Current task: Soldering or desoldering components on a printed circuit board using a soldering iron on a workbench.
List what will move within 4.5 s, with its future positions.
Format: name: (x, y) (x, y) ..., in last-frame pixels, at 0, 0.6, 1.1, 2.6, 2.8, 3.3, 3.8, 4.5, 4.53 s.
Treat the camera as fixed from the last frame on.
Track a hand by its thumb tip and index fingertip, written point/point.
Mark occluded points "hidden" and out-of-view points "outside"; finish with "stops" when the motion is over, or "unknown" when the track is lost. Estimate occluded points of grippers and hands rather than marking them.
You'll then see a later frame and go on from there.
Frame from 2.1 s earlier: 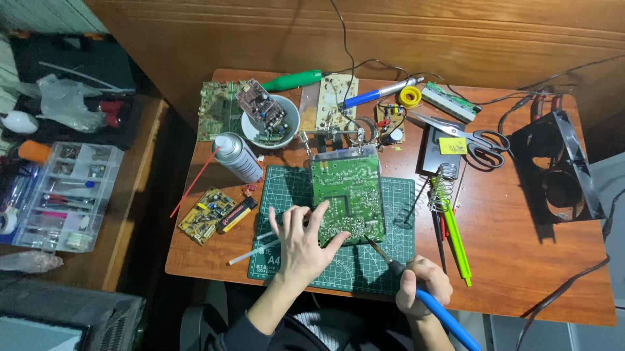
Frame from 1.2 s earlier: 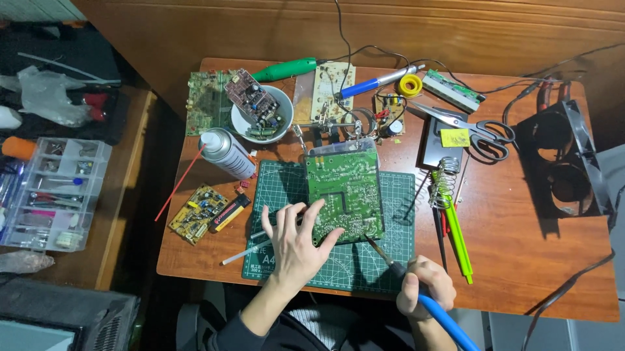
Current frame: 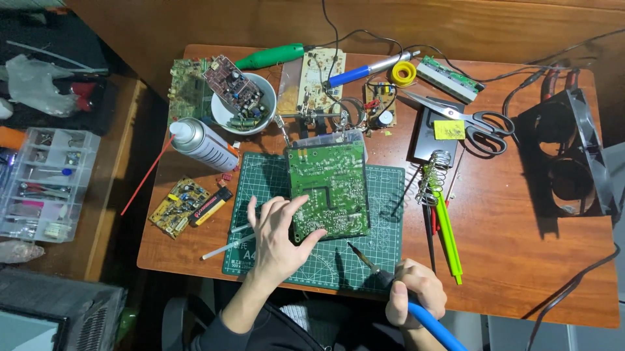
blue-handled soldering iron: (405, 301) (395, 306) (391, 306) (395, 305) (414, 302) (396, 306) (394, 306) (405, 291) (406, 291)
left hand: (325, 231)/(304, 200) (325, 231)/(306, 200) (325, 232)/(306, 200) (325, 230)/(308, 202) (324, 231)/(308, 201) (325, 230)/(309, 202) (326, 231)/(305, 200) (276, 243)/(272, 236) (274, 243)/(270, 235)
right hand: (398, 281)/(397, 290) (381, 284)/(382, 290) (379, 284)/(382, 296) (384, 287)/(384, 294) (406, 280)/(406, 286) (385, 287)/(384, 293) (381, 284)/(383, 294) (395, 270)/(394, 274) (395, 270)/(394, 274)

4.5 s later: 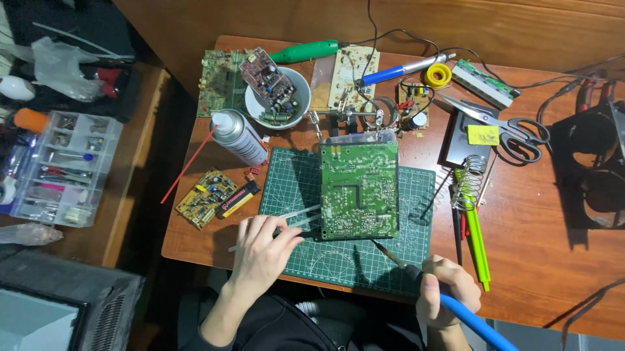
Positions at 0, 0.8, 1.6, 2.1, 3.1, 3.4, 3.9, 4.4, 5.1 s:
blue-handled soldering iron: (439, 296) (454, 299) (459, 301) (464, 300) (467, 293) (467, 294) (466, 298) stops
black tweezers: (301, 233) (334, 254) (335, 249) (336, 250) (356, 241) (361, 240) (365, 237) stops
left hand: (301, 239)/(296, 230) (332, 255)/(331, 247) (316, 243)/(335, 241) (319, 243)/(335, 241) (343, 238)/(355, 233) (349, 236)/(360, 233) stops
right hand: (429, 274)/(426, 278) (442, 277)/(436, 281) (451, 279)/(444, 281) (454, 278)/(448, 280) (465, 271)/(457, 274) (459, 270)/(452, 274) (451, 271)/(446, 275) stops

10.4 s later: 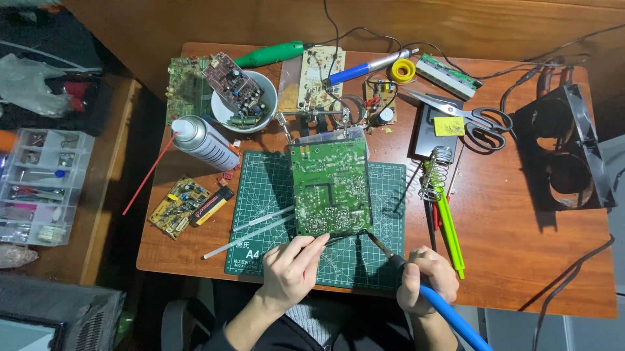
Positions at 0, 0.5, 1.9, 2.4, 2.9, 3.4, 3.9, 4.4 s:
black tweezers: (333, 239) (333, 238) (333, 237) (332, 237) (333, 237) (330, 237) (317, 234) (318, 232)
left hand: (320, 244)/(326, 236) (321, 245)/(325, 235) (321, 244)/(324, 234) (320, 244)/(325, 233) (320, 243)/(324, 233) (317, 243)/(322, 232) (306, 243)/(310, 234) (310, 240)/(313, 231)

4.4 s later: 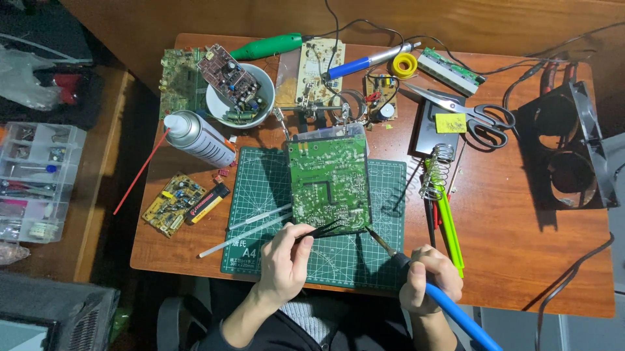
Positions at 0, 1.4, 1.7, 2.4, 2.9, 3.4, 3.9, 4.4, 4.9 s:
black tweezers: (316, 231) (289, 223) (281, 221) (279, 216) (279, 219) (284, 232) stops
long translucent glue stick: (245, 235) (245, 235) (245, 235) (241, 230) (239, 223) stops
left hand: (308, 239)/(311, 229) (287, 232)/(290, 242) (300, 224)/(284, 225) (306, 226)/(289, 198) (305, 227)/(290, 197) (303, 229)/(286, 231) stops

